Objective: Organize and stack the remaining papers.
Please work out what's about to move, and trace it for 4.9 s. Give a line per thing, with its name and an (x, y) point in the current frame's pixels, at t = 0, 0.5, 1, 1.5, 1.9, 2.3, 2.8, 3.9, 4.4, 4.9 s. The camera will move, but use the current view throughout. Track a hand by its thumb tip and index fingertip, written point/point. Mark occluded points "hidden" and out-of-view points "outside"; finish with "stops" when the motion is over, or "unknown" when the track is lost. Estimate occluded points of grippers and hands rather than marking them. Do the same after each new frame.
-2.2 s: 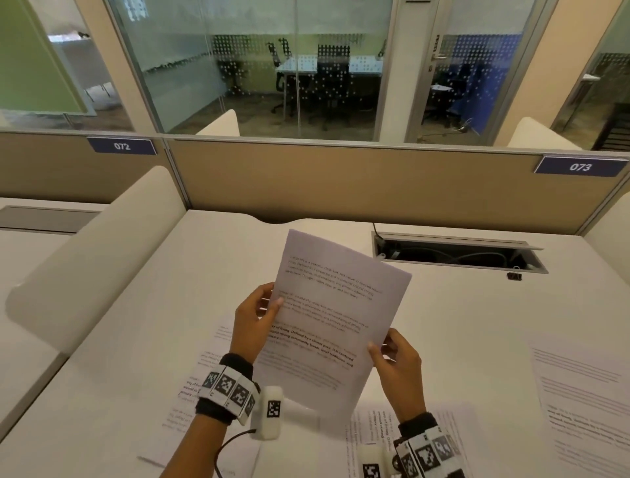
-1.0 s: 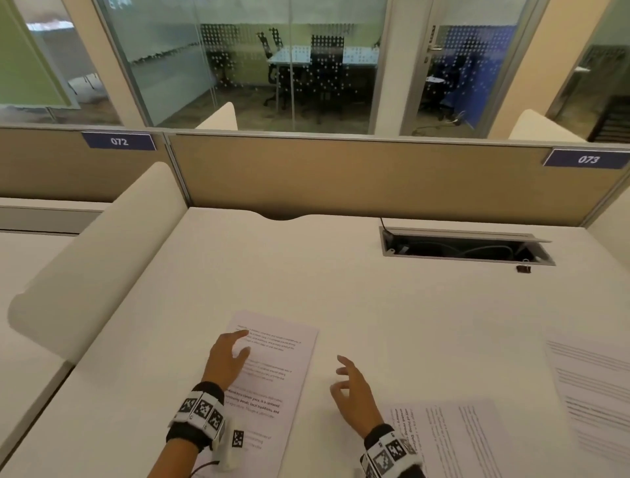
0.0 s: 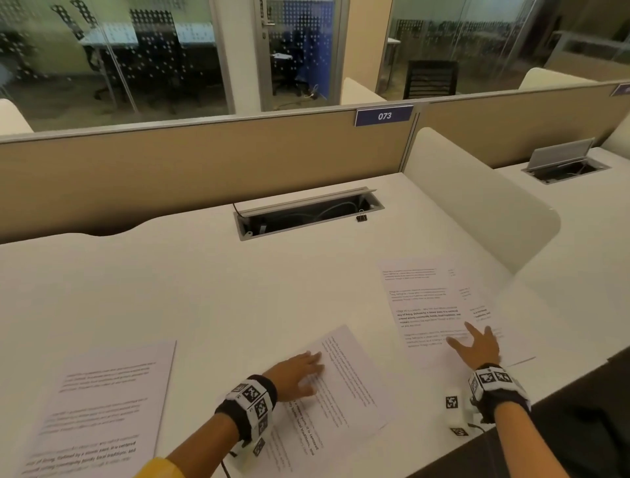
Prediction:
loose printed paper: (315, 404) (300, 365) (285, 361) (269, 368) hidden hidden hidden hidden hidden hidden
bundle of printed sheets: (443, 310) (428, 311) (351, 330) (323, 338) (304, 350) (290, 358) (264, 345) (119, 275) (104, 316) (185, 309)
left hand: (316, 389)/(323, 361) (286, 357)/(276, 324) (274, 344)/(243, 324) (264, 343)/(252, 338) (276, 342)/(263, 339) (273, 346)/(258, 334) (257, 337)/(249, 319) (176, 293)/(157, 287) (173, 291)/(154, 277) (145, 338)/(140, 322)
right hand: (446, 341)/(465, 326) (430, 343)/(453, 322) (364, 364)/(385, 334) (378, 333)/(390, 314) (352, 343)/(361, 322) (334, 355)/(340, 333) (334, 351)/(343, 341) (270, 294)/(272, 286) (267, 290)/(265, 282) (277, 317)/(273, 317)

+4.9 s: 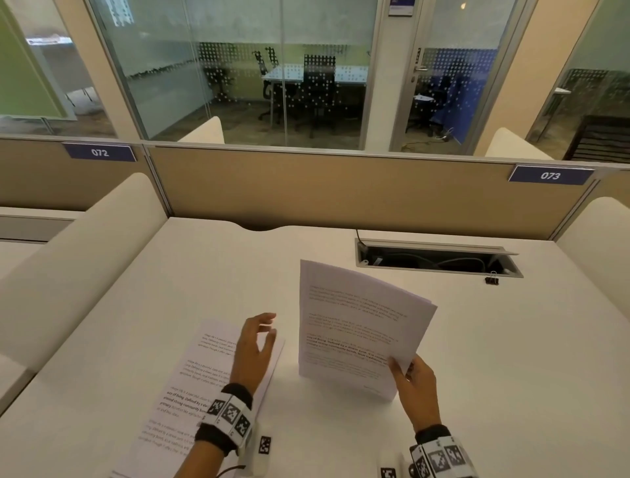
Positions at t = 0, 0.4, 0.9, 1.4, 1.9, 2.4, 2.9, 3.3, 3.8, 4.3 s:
stack of printed papers: (197, 399) (214, 403) (231, 395) hidden hidden hidden hidden hidden hidden hidden
bundle of printed sheets: (359, 330) (358, 332) (302, 405) (302, 407) (307, 406) (313, 377) (325, 347) (325, 340) (330, 341) (352, 342)
left hand: (274, 330)/(275, 315) (197, 385)/(188, 363) (216, 383)/(204, 365) (263, 388)/(261, 382) (278, 387)/(266, 376) (279, 353)/(281, 342) (281, 330)/(272, 318) (281, 324)/(277, 313) (270, 314)/(281, 307) (288, 306)/(298, 304)
right hand: (390, 358)/(388, 357) (383, 358)/(383, 348) (335, 408)/(336, 388) (340, 418)/(358, 385) (351, 422)/(348, 404) (350, 375)/(351, 367) (359, 339)/(365, 332) (361, 338)/(362, 332) (375, 331)/(375, 326) (412, 334)/(399, 325)

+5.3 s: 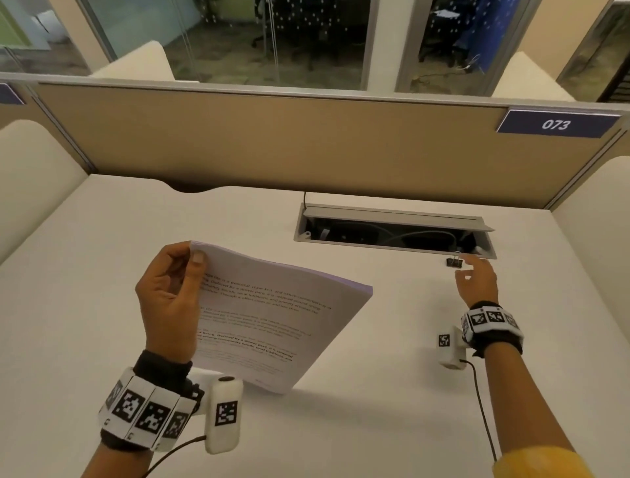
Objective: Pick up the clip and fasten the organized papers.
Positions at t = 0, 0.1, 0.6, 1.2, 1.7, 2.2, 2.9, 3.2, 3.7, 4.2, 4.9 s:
bundle of printed sheets: (266, 315) (272, 308) (270, 310) (234, 345) (156, 396) (51, 424) (86, 420) (84, 425) (87, 428) (93, 428) (153, 369)
black binder clip: (454, 263) (454, 263) (446, 278) (427, 301) (366, 335) (320, 329) (203, 355) (183, 353) (176, 347) (166, 349) (88, 264)
left hand: (196, 253)/(206, 252) (197, 250)/(209, 248) (198, 256)/(209, 253) (154, 284)/(169, 282) (86, 319)/(90, 321) outside/(37, 324) (85, 349)/(120, 331) (87, 358)/(125, 336) (89, 362)/(130, 341) (97, 360)/(132, 343) (27, 274)/(56, 278)
right hand: (460, 272)/(461, 258) (462, 265)/(462, 248) (454, 268)/(450, 268) (435, 303)/(438, 306) (364, 343)/(373, 338) (320, 345)/(327, 324) (199, 379)/(195, 366) (173, 383)/(179, 359) (157, 377)/(185, 353) (154, 384)/(161, 337) (217, 411)/(238, 364)

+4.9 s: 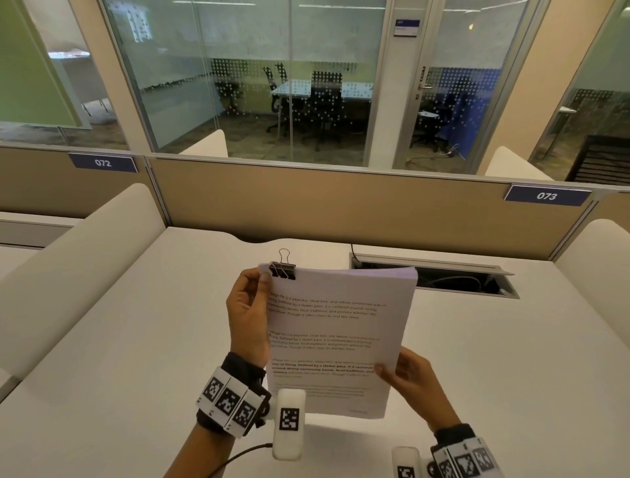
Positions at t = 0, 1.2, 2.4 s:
bundle of printed sheets: (333, 340) (321, 333) (311, 277)
black binder clip: (282, 270) (296, 275) (295, 237)
left hand: (265, 270)/(275, 275) (281, 342)/(285, 337) (281, 295)/(273, 285)
right hand: (380, 369)/(372, 350) (357, 354)/(356, 345) (341, 301)/(339, 296)

